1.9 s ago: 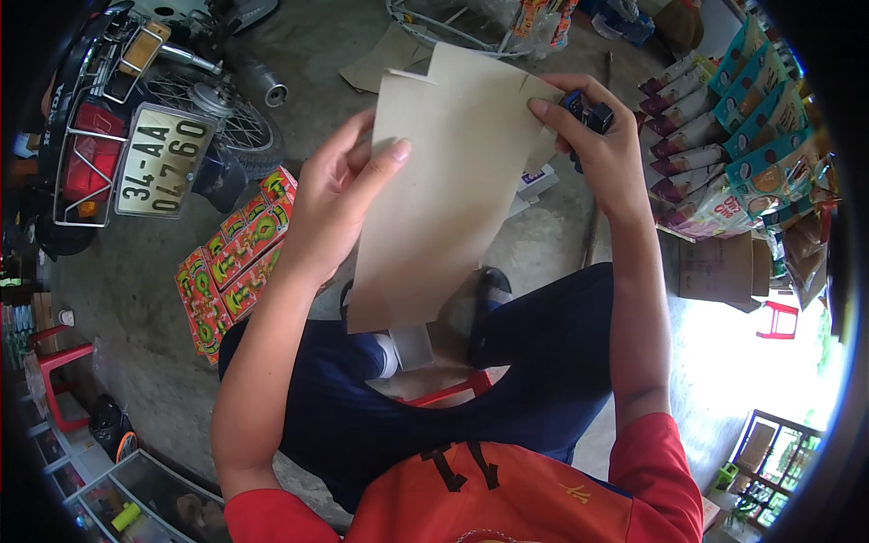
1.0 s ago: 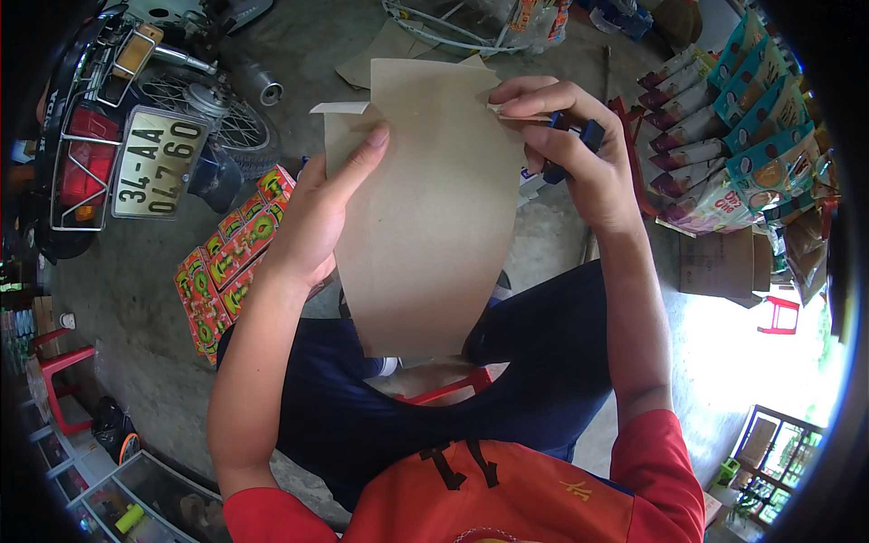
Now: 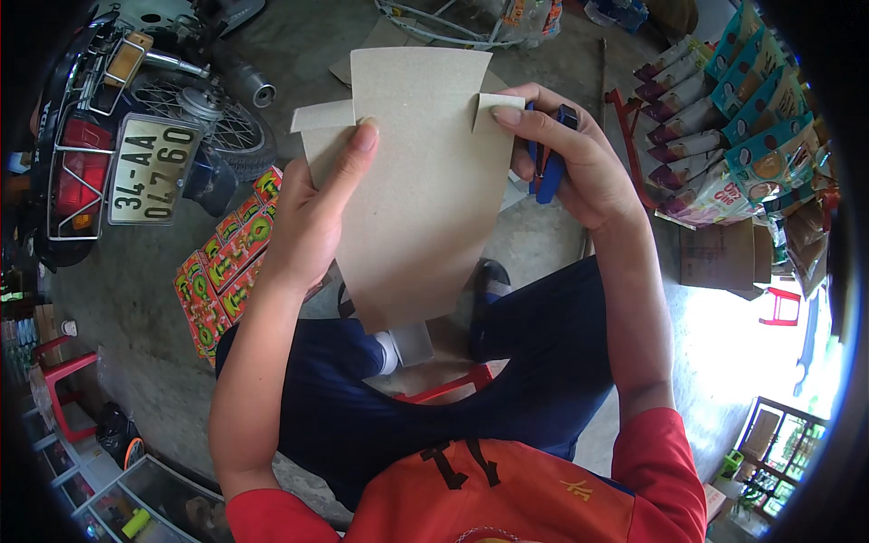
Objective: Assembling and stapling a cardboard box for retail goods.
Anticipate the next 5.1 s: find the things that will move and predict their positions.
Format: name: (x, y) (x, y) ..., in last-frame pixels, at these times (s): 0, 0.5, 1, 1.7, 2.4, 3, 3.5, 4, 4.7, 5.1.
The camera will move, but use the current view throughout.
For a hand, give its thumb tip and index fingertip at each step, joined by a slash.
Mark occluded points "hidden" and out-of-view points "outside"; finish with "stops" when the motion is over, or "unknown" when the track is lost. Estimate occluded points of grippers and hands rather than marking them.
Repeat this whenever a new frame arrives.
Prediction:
tan cardboard sheet with cut flaps: (414, 183) (424, 189) (318, 122) (390, 205) (415, 195) (417, 244) (424, 208) (426, 226) (414, 209) (412, 186)
blue stapler: (549, 159) (550, 152) (503, 175) (497, 166) (490, 154) (453, 213) (571, 118) (551, 106) (548, 150) (541, 164)
left hand: (364, 123)/(392, 139) (370, 125)/(398, 140) (239, 111)/(253, 95) (365, 128)/(380, 132) (407, 159)/(403, 154) (391, 168)/(399, 142) (379, 142)/(387, 123) (377, 138)/(384, 120) (368, 133)/(372, 116) (350, 124)/(350, 98)
right hand: (506, 111)/(489, 109) (507, 97)/(493, 109) (453, 171)/(449, 130) (420, 233)/(399, 221) (464, 160)/(459, 76) (446, 206)/(395, 161) (533, 97)/(530, 43) (503, 105)/(496, 78) (524, 79)/(502, 86) (502, 109)/(477, 101)

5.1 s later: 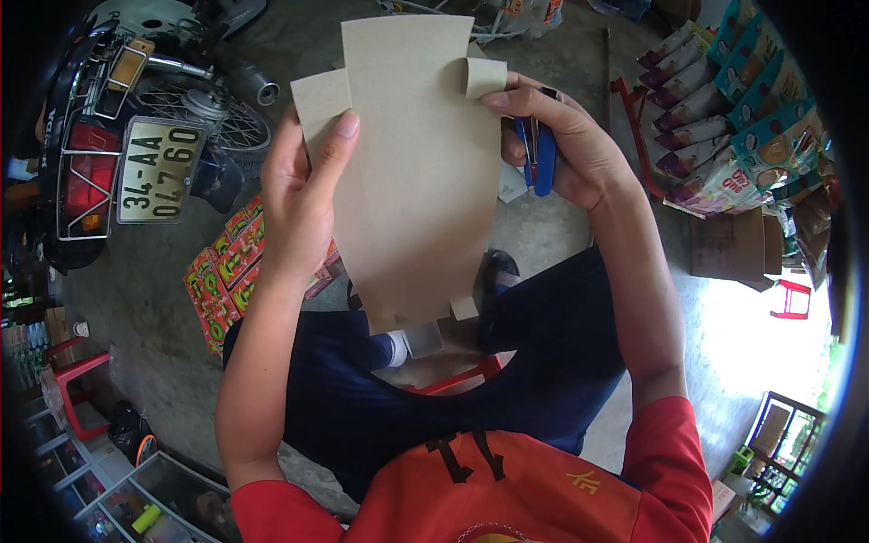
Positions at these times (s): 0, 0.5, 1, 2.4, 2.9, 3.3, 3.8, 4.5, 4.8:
tan cardboard sheet with cut flaps: (410, 174) (405, 166) (407, 179) (400, 232) (406, 185) (405, 212) (413, 216) (437, 195) (433, 196)
blue stapler: (539, 149) (541, 138) (546, 150) (445, 210) (521, 132) (511, 152) (496, 162) (525, 118) (518, 120)
left hand: (346, 115)/(347, 91) (367, 133)/(367, 108) (357, 123)/(362, 103) (355, 123)/(375, 123) (385, 141)/(387, 134) (413, 173)/(406, 168) (412, 186)/(405, 173) (416, 181)/(399, 141) (378, 144)/(376, 171)
right hand: (497, 95)/(473, 89) (517, 62)/(482, 87) (494, 100)/(485, 101) (431, 179)/(392, 141) (465, 143)/(463, 109) (458, 170)/(460, 154) (451, 181)/(445, 148) (465, 123)/(480, 125) (459, 122)/(473, 131)

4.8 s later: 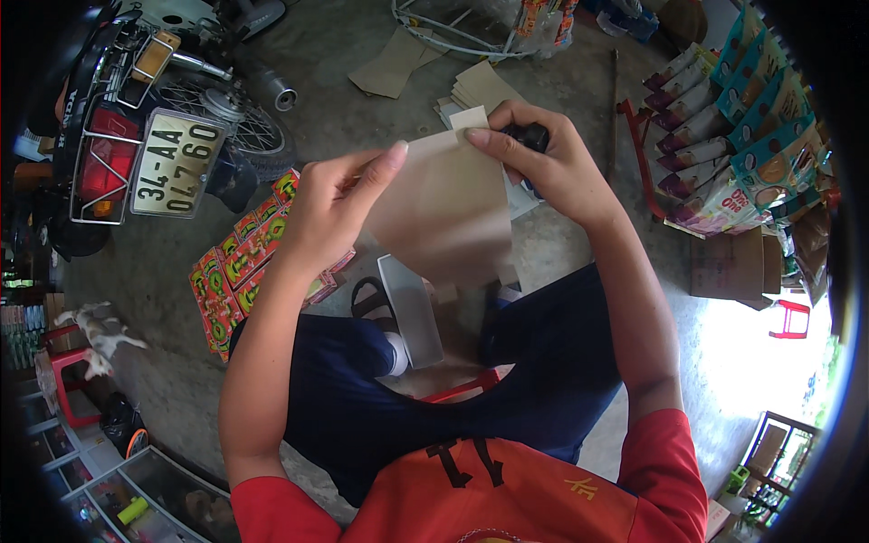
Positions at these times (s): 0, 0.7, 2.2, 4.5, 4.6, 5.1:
tan cardboard sheet with cut flaps: (445, 206) (434, 234) (433, 211) (407, 256) (411, 254) (395, 188)
blue stapler: (527, 138) (525, 163) (505, 169) (447, 150) (448, 153) (484, 121)
left hand: (397, 154)/(391, 180) (294, 102)/(400, 169) (368, 124)/(414, 119) (375, 158)/(410, 145) (381, 155)/(417, 146) (311, 143)/(362, 123)
right hand: (473, 138)/(484, 147) (464, 153)/(470, 169) (489, 147)/(491, 146) (414, 136)/(441, 141) (417, 136)/(443, 143) (434, 133)/(445, 132)

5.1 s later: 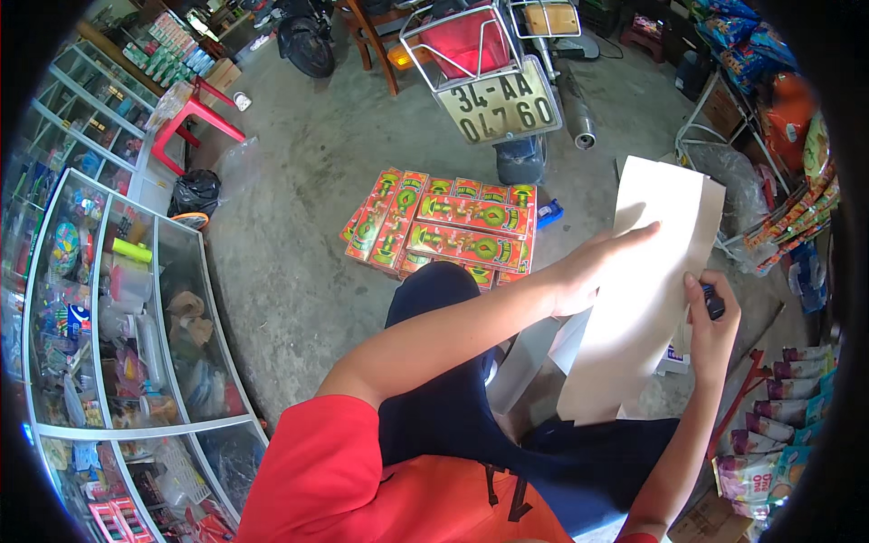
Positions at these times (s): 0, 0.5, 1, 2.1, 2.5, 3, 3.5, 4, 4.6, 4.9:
tan cardboard sheet with cut flaps: (645, 292) (645, 287) (646, 251) (649, 237) (647, 233) (657, 222) (656, 221) (638, 264) (634, 269) (642, 279)
blue stapler: (713, 301) (680, 302) (711, 297) (708, 296) (696, 311) (681, 311) (672, 317) (706, 308) (696, 303) (702, 329)
left hand: (653, 228)/(660, 234) (649, 261)/(629, 256) (639, 240)/(650, 245) (638, 245)/(635, 248) (642, 243)/(635, 245) (646, 249)/(647, 257) (652, 252)/(653, 243) (628, 218)/(632, 219) (640, 237)/(635, 233) (641, 218)/(634, 214)
right hand: (687, 282)/(689, 285) (675, 282)/(688, 273) (687, 272)/(689, 277) (689, 275)/(701, 259) (682, 280)/(690, 255) (663, 288)/(682, 256) (655, 296)/(676, 260) (679, 289)/(675, 287) (672, 289)/(673, 287) (681, 295)/(673, 292)

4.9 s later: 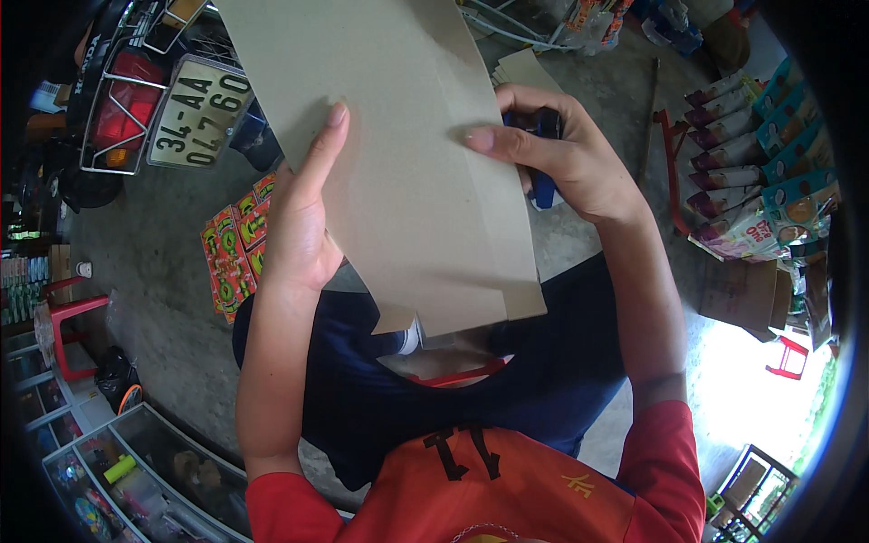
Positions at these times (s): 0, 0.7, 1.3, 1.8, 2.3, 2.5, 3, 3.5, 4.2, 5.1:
tan cardboard sheet with cut flaps: (407, 163) (409, 153) (439, 133) (401, 87) (419, 140) (443, 149) (427, 146) (429, 148) (431, 165) (431, 172)
blue stapler: (543, 156) (546, 163) (560, 146) (452, 240) (540, 130) (567, 109) (581, 129) (555, 112) (522, 150) (522, 160)
left hand: (338, 107)/(359, 99) (330, 106)/(363, 94) (398, 152)/(403, 135) (339, 120)/(400, 135) (377, 124)/(396, 171) (401, 147)/(404, 194) (358, 132)/(368, 117) (363, 120)/(377, 161) (397, 141)/(391, 108) (348, 109)/(378, 94)
right hand: (471, 141)/(468, 142) (475, 133)/(468, 138) (535, 49)/(493, 81) (405, 234)/(379, 144) (482, 129)/(477, 64) (509, 97)/(509, 40) (552, 55)/(523, 53) (492, 110)/(504, 60) (481, 121)/(490, 72) (482, 124)/(487, 79)

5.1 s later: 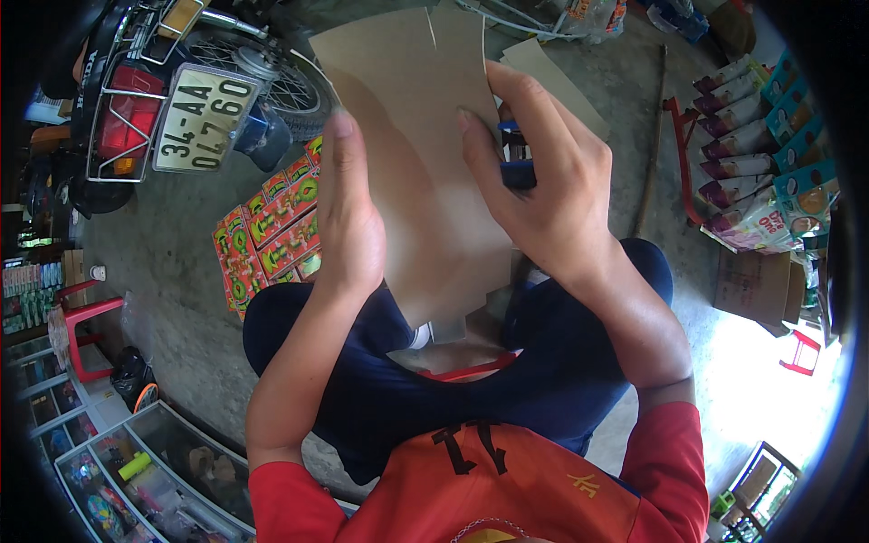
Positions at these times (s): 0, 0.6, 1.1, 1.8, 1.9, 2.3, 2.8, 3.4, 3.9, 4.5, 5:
tan cardboard sheet with cut flaps: (424, 170) (488, 163) (484, 160) (495, 163) (497, 165) (533, 163) (541, 155) (550, 167) (551, 183) (580, 187) (596, 195)
blue stapler: (515, 153) (626, 101) hidden hidden hidden hidden hidden hidden hidden hidden hidden
left hand: (336, 112)/(372, 93) (436, 161)/(448, 132) (368, 133)/(441, 115) (430, 135)/(475, 113) (429, 129)/(461, 103) (430, 135)/(483, 132) (484, 151)/(502, 161) (448, 146)/(510, 164) (493, 180)/(545, 197) (510, 210)/(546, 236) (525, 231)/(550, 255)
right hand: (473, 119)/(473, 72) (564, 45)/(567, 11) (569, 61)/(547, 43) (560, 79)/(526, 60) (563, 79)/(526, 61) (637, 46)/(607, 40) (634, 48)/(603, 31) (659, 41)/(628, 37) (639, 43)/(604, 35) (668, 42)/(633, 42) (678, 42)/(645, 41)

